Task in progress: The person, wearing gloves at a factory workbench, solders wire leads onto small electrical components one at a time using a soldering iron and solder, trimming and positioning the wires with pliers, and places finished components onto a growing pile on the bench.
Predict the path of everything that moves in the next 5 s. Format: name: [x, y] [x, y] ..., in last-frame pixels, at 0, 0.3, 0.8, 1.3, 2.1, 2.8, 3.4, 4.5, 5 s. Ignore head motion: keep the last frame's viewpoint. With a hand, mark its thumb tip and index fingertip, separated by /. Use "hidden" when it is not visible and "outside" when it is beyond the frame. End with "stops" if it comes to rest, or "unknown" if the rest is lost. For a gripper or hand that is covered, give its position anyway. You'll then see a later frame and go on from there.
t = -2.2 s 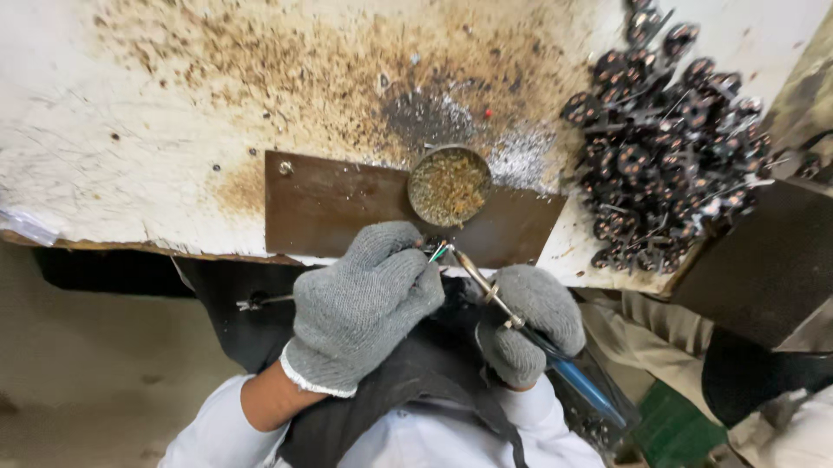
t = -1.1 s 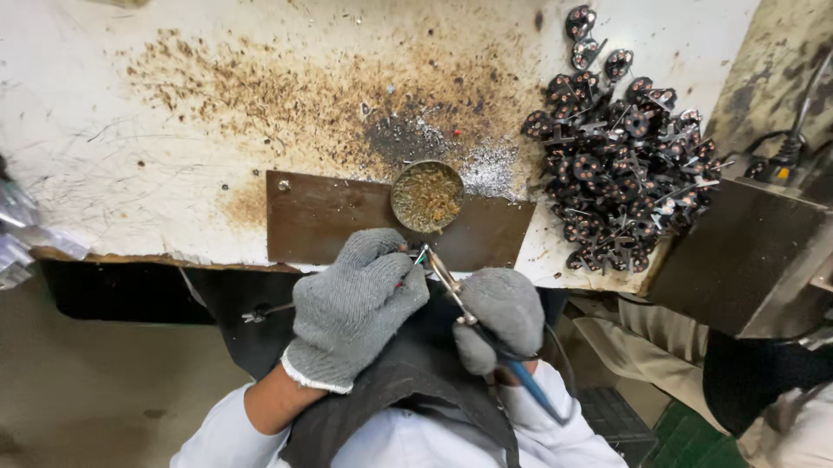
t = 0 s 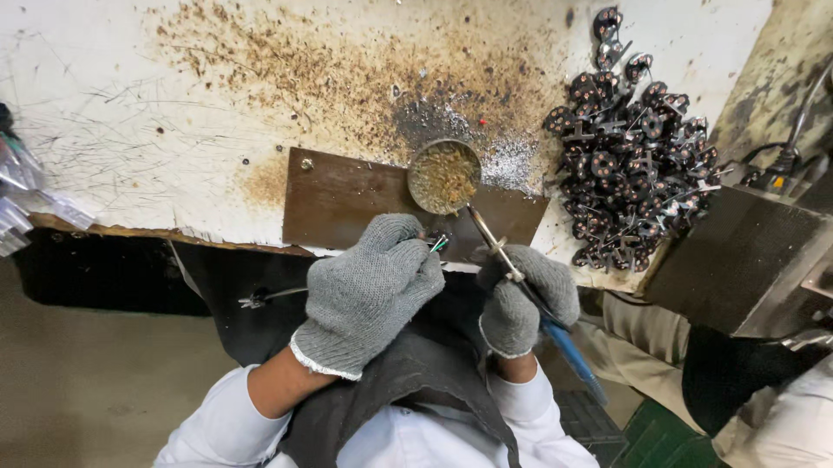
blue-handled soldering iron: [531, 296] [631, 358] [544, 279] [553, 280] [562, 310] [518, 296] [521, 281] [504, 263] [453, 283]
black cable with colored leads: [433, 247] [434, 248] [426, 248] [415, 272] [432, 285] [452, 297] [418, 239] [441, 228] [427, 255]
round black contact disc: [437, 241] [439, 240] [428, 242] [427, 257] [431, 260] hidden hidden hidden [440, 260]
left hand: [431, 267]/[420, 257] [431, 267]/[419, 261] [419, 257]/[403, 254] [422, 278]/[403, 263] [433, 309]/[426, 285] [449, 311]/[448, 292] [439, 236]/[428, 232] [437, 239]/[429, 240] [422, 264]/[416, 254]
right hand: [509, 290]/[512, 264] [597, 353]/[625, 318] [523, 265]/[570, 241] [549, 291]/[547, 291] [481, 294]/[543, 274] [464, 304]/[507, 269] [472, 263]/[514, 256] [474, 233]/[500, 212] [435, 264]/[436, 252]

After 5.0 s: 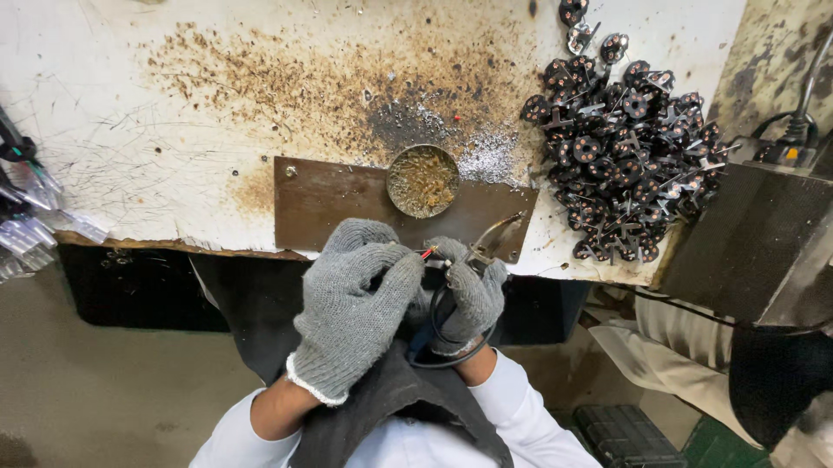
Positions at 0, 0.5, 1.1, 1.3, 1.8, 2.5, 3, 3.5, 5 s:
blue-handled soldering iron: [453, 283] [471, 275] [466, 281] [505, 291] [518, 316] [482, 327] [513, 314] [500, 328] [578, 265]
black cable with colored leads: [423, 256] [416, 245] [412, 246] [411, 246] [411, 254] [418, 246] [415, 248] [420, 252] [416, 239]
round black contact disc: [436, 260] [419, 245] [416, 245] [417, 245] [417, 248] [418, 242] stops
left hand: [414, 264]/[408, 255] [410, 256]/[403, 246] [417, 265]/[402, 258] [417, 263]/[400, 258] [422, 276]/[406, 262] [423, 267]/[410, 254] [422, 264]/[405, 259] [426, 276]/[412, 264] [422, 249]/[406, 241]
right hand: [434, 265]/[434, 254] [429, 249]/[442, 241] [436, 245]/[439, 243] [471, 266]/[480, 255] [486, 316]/[488, 287] [451, 324]/[458, 298] [470, 304]/[477, 292] [468, 321]/[470, 297] [536, 237]/[514, 243]

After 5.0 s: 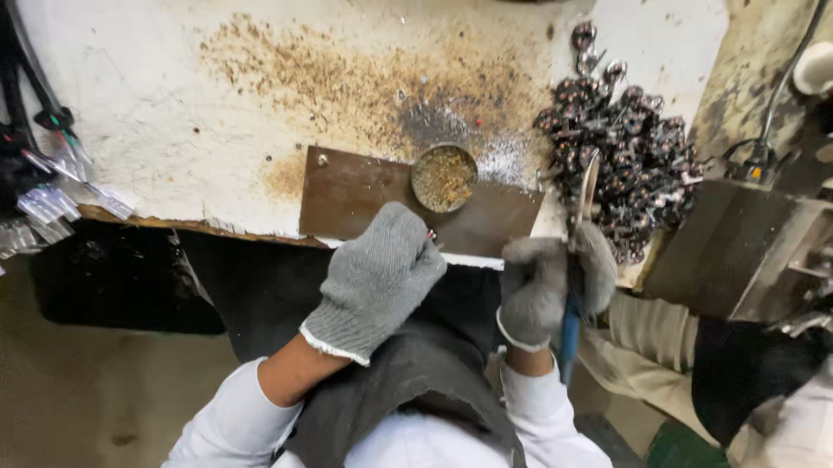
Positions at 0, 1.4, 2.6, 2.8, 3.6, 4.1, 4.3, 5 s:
blue-handled soldering iron: [574, 266] [520, 284] [475, 252] [465, 257] [461, 250] [495, 255] [491, 262] [523, 322]
black cable with colored leads: [428, 237] [428, 239] [382, 234] [379, 227] outside outside outside hidden
round black contact disc: [431, 235] [430, 243] [384, 232] [382, 225] [512, 8] outside outside hidden
black cable with colored leads: hidden hidden hidden hidden hidden outside outside [433, 307]
round black contact disc: hidden [502, 220] hidden hidden hidden [456, 230] stops
left hand: [433, 246]/[420, 237] [432, 251]/[421, 245] [395, 248]/[376, 242] [391, 242]/[373, 240] outside [38, 21]/outside outside [420, 317]/[436, 305]
right hand: [535, 241]/[515, 245] [494, 239]/[524, 229] [460, 241]/[472, 218] [460, 240]/[462, 217] [443, 234]/[451, 218] [473, 243]/[491, 216] [468, 244]/[485, 222] [470, 290]/[497, 266]

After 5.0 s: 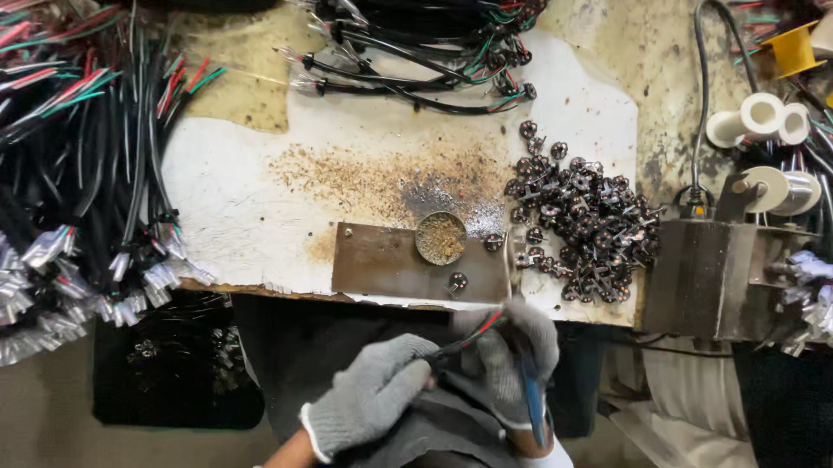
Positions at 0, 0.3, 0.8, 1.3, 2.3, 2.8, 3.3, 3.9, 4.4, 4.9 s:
blue-handled soldering iron: [525, 358] [582, 318] [504, 333] [511, 328] [485, 318] [528, 365] [514, 367] [531, 363] [508, 368] [529, 343]
black cable with colored leads: [445, 352] [431, 339] [438, 352] [453, 379] [383, 289] [414, 317] [417, 319] [421, 316] stops
round black contact disc: [457, 281] [457, 281] [457, 281] [457, 281] [449, 283] [432, 281] stops
left hand: [433, 361]/[448, 352] [431, 346]/[432, 337] [427, 341]/[430, 355] [460, 407]/[457, 386] [410, 276]/[400, 274] [431, 323]/[418, 312] [433, 326]/[419, 309] [437, 323]/[422, 311] stops
right hand: [475, 335]/[494, 310] [521, 328]/[557, 310] [462, 349]/[487, 308] [464, 348]/[485, 305] [451, 309]/[462, 294] [495, 359]/[501, 339] [486, 359]/[485, 339] [495, 368]/[496, 346] [480, 357]/[484, 336] [498, 335]/[492, 322]

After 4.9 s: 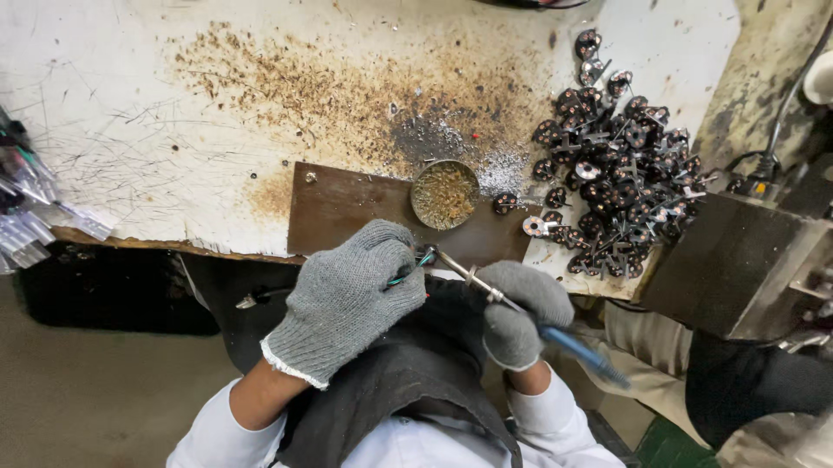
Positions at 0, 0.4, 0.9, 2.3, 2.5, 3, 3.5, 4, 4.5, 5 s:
blue-handled soldering iron: [523, 313] [562, 292] [535, 289] [512, 317] [509, 307] [519, 304] [496, 275] [494, 299] [458, 287] [460, 293]
black cable with colored leads: [402, 274] [403, 273] [403, 275] [444, 298] [447, 323] [451, 289] [408, 241] [381, 282] [391, 260] [409, 251]
round black contact disc: [426, 254] [428, 253] [428, 253] [457, 287] [455, 284] [452, 278] [436, 245] [418, 267] [428, 263] [422, 258]
left hand: [423, 283]/[407, 269] [422, 281]/[406, 264] [422, 280]/[404, 266] [445, 335]/[440, 312] [438, 334]/[438, 320] [452, 311]/[449, 296] [431, 240]/[406, 240] [404, 276]/[398, 267] [415, 249]/[404, 246] [401, 259]/[400, 251]
right hand: [490, 301]/[483, 281] [593, 274]/[579, 278] [516, 290]/[559, 248] [455, 326]/[506, 297] [452, 331]/[507, 289] [469, 293]/[519, 273] [461, 254]/[480, 223] [433, 278]/[466, 256] [403, 281]/[443, 265] [418, 277]/[446, 272]

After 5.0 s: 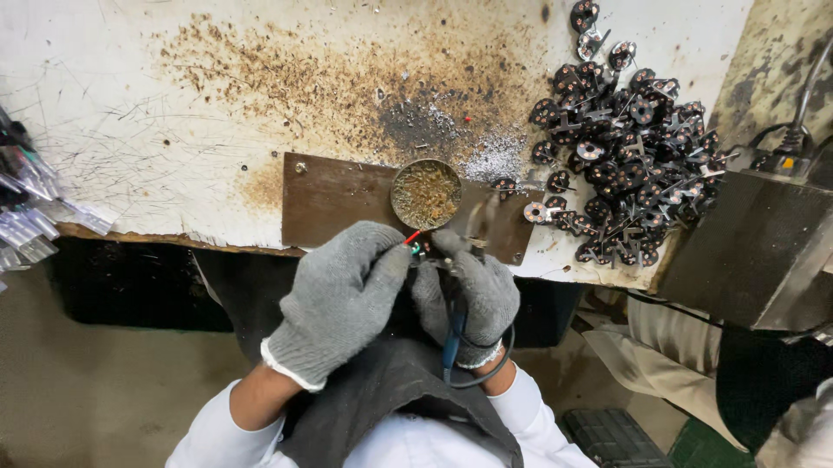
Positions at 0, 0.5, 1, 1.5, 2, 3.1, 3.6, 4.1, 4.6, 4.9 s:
blue-handled soldering iron: [462, 283] [463, 286] [516, 322] [512, 324] [514, 321] [519, 322] [518, 319] [518, 318] [517, 317] [540, 300]
black cable with colored leads: [407, 242] [399, 262] [404, 262] [416, 254] [418, 252] [422, 252] stops
left hand: [399, 250]/[399, 242] [419, 263]/[399, 258] [419, 262]/[400, 258] [420, 267]/[406, 264] [420, 267]/[404, 266] [424, 276]/[407, 269] [425, 278]/[416, 258] stops
right hand: [420, 269]/[447, 262] [428, 259]/[438, 252] [483, 307]/[489, 277] [477, 317]/[478, 293] [474, 316]/[475, 288] [483, 308]/[486, 281] [475, 322]/[476, 296] [478, 310]/[480, 283] [475, 310]/[481, 281] [493, 283]/[495, 276]

